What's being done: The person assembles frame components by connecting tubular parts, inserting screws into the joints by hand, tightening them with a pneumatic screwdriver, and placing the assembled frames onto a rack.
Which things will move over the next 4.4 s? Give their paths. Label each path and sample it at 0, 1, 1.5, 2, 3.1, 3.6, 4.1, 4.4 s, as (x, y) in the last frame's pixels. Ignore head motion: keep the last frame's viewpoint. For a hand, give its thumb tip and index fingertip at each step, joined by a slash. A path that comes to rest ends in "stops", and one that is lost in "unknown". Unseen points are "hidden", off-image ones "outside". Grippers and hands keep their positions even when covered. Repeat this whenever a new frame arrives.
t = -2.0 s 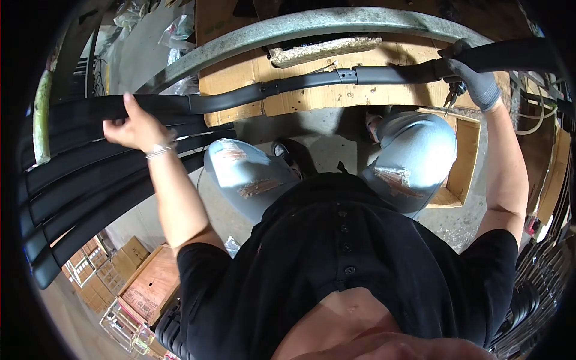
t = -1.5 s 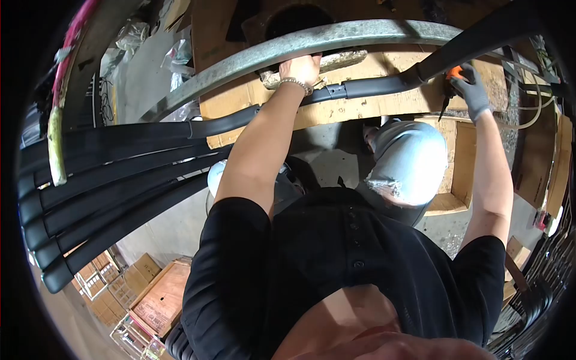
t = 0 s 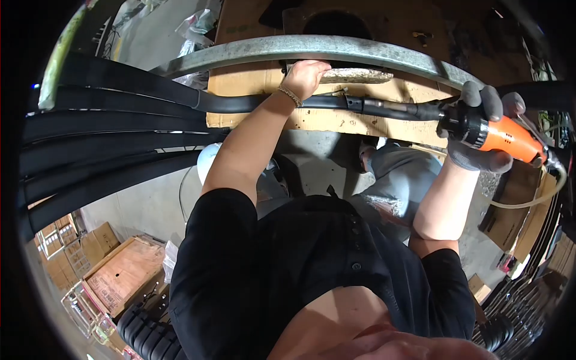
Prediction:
orange pneumatic screwdriver: (498, 134) (414, 99) (416, 104) (409, 95) (382, 71) (401, 105) (404, 106) (425, 100)
left hand: (326, 70)/(329, 66) (313, 100)/(313, 97) (325, 106)/(325, 104) (345, 108)/(343, 105) (325, 115)/(325, 110) (325, 107)/(323, 108) (330, 105)/(331, 108) (350, 108)/(351, 107)
right hand: (505, 177)/(522, 106) (390, 103)/(397, 69) (386, 109)/(396, 73) (383, 94)/(389, 79) (354, 86)/(360, 79) (365, 108)/(366, 88) (369, 112)/(375, 88) (383, 103)/(390, 87)

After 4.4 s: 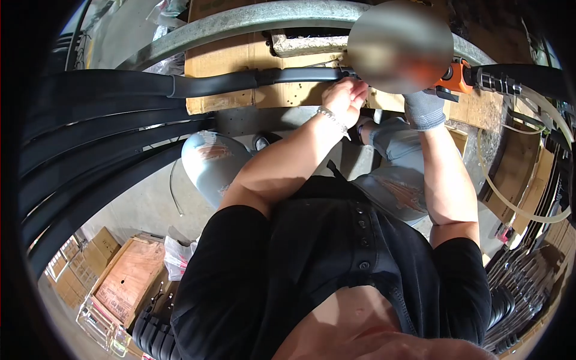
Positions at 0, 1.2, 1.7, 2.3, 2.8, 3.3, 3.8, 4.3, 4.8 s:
orange pneumatic screwdriver: (439, 74) (404, 44) (516, 114) (482, 99) (470, 97) stops
black U-shaped tubular frame: (301, 74) (301, 74) (301, 74) (301, 74) (312, 74) (308, 75) (321, 105) hidden hidden
left hand: (348, 80)/(349, 79) outside outside unknown
right hand: (391, 75)/(398, 57) (377, 56)/(386, 48) (485, 103)/(486, 94) (475, 93)/(473, 92) (460, 89)/(463, 70) (440, 80)/(442, 73) (452, 78)/(455, 68) unknown

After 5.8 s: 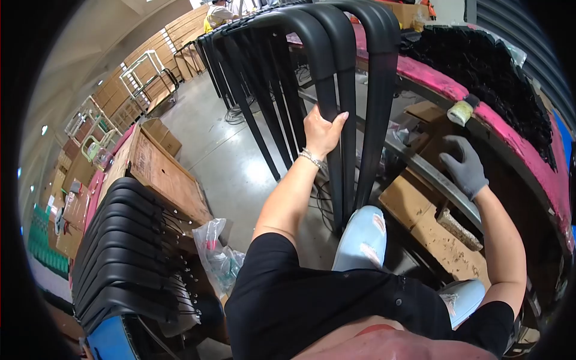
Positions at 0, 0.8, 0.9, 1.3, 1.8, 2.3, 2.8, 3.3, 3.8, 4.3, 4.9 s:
black U-shaped tubular frame: (261, 21) (307, 37) stops
curved black padded tube with cable: hidden (105, 324) (105, 324) (111, 334) (164, 296) (492, 211) (491, 137) (468, 117) (483, 135) (483, 135) (458, 174)
short black connector bar: hidden hidden hidden hidden hidden hidden (563, 176) (552, 152) (541, 222) (461, 259) (464, 256)
left hand: (346, 113)/(335, 106) (100, 238)/(83, 255) (90, 263)/(81, 285) (113, 286)/(120, 285) (146, 262)/(151, 262) (489, 184)/(485, 157) (486, 165)/(481, 160) (461, 164)/(456, 162) (491, 224)/(492, 204) (447, 259)/(457, 243) (449, 180)/(445, 175)
right hand: (444, 155)/(446, 138) (452, 251)/(453, 255) (451, 250)/(451, 254) (450, 252)/(450, 254) (451, 236)/(445, 234) (475, 242)/(463, 224) (525, 263)/(526, 257) (549, 159)/(553, 161) (522, 246)/(522, 243) (473, 269)/(474, 258) (477, 273)/(478, 265)

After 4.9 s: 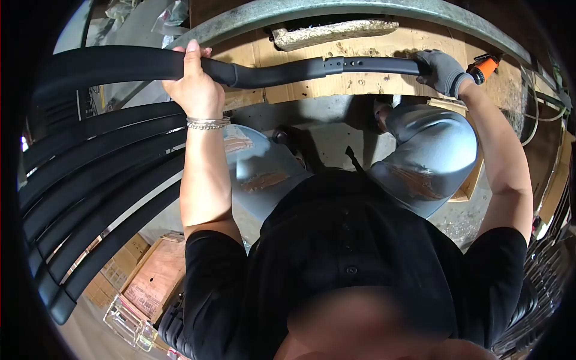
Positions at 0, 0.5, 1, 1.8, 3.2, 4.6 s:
orange pneumatic screwdriver: (484, 68) (484, 68) (484, 68) (484, 68) (488, 66) (381, 81)
curved black padded tube with cable: (153, 64) (172, 58) (161, 60) (156, 60) (122, 68) (122, 68)
short black connector bar: (378, 65) (372, 62) (368, 63) hidden (359, 61) (359, 61)
left hand: (194, 44)/(182, 48) (202, 43)/(190, 46) (200, 43)/(188, 46) (201, 42)/(189, 46) (364, 12)/(354, 6) (282, 82)/(284, 82)
right hand: (423, 76)/(414, 60) (411, 70)/(403, 56) (408, 68)/(399, 52) unknown

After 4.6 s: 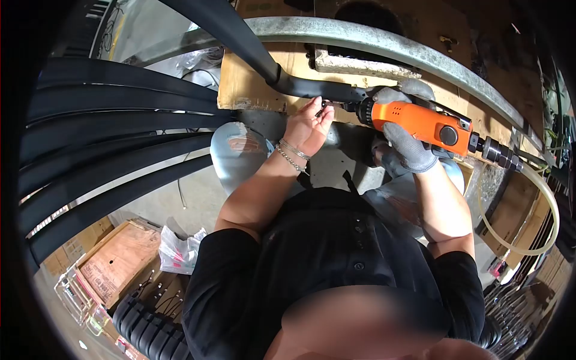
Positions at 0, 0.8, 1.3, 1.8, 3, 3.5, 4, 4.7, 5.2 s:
orange pneumatic screwdriver: (420, 123) (435, 100) (411, 80) (407, 80) (417, 108) (426, 97) (409, 82) (387, 72) (378, 71)
curved black padded tube with cable: (220, 22) (220, 22) (220, 22) (253, 9) (201, 5) (201, 5) (201, 5) outside (220, 9)
short black connector bar: (362, 94) (362, 94) (362, 94) (393, 107) (443, 114) (443, 114) (443, 114) (423, 116) (416, 106)
left hand: (316, 98)/(317, 99) (358, 99)/(358, 97) (283, 49)/(259, 50) (292, 38)/(274, 34) (322, 96)/(324, 96) (340, 101)/(342, 103) (349, 100)/(348, 95) (290, 33)/(285, 40) (285, 39)/(283, 50)
right hand: (396, 109)/(396, 103) (412, 96)/(426, 76) (380, 92)/(386, 80) (377, 90)/(384, 79) (387, 108)/(391, 105) (396, 97)/(404, 82) (373, 92)/(381, 73) (358, 87)/(365, 79) (353, 87)/(359, 76)

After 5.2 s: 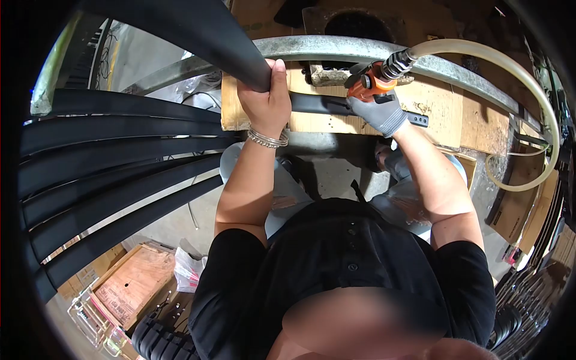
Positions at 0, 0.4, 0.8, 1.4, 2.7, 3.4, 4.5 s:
orange pneumatic screwdriver: (372, 82) (371, 81) (375, 80) (491, 132) (470, 116) stops
curved black padded tube with cable: (216, 38) (235, 35) outside hidden (105, 146) (105, 116) (129, 104)
short black connector bar: (409, 117) (403, 116) (437, 187) (462, 186) (437, 231) (404, 151) (406, 118)
curved black padded tube: hidden hidden hidden hidden (570, 159) (529, 165) (527, 105)
left hand: (281, 62)/(280, 73) (282, 59)/(277, 69) (281, 40)/(265, 48) (225, 51)/(217, 63) (199, 106)/(195, 115) (157, 90)/(155, 95) (155, 80)/(153, 84)
right hand: (350, 99)/(355, 88) (348, 101)/(352, 88) (350, 98)/(355, 89) (482, 119)/(480, 120) (544, 169)/(549, 170) (491, 139)/(493, 142) (485, 100)/(485, 94)

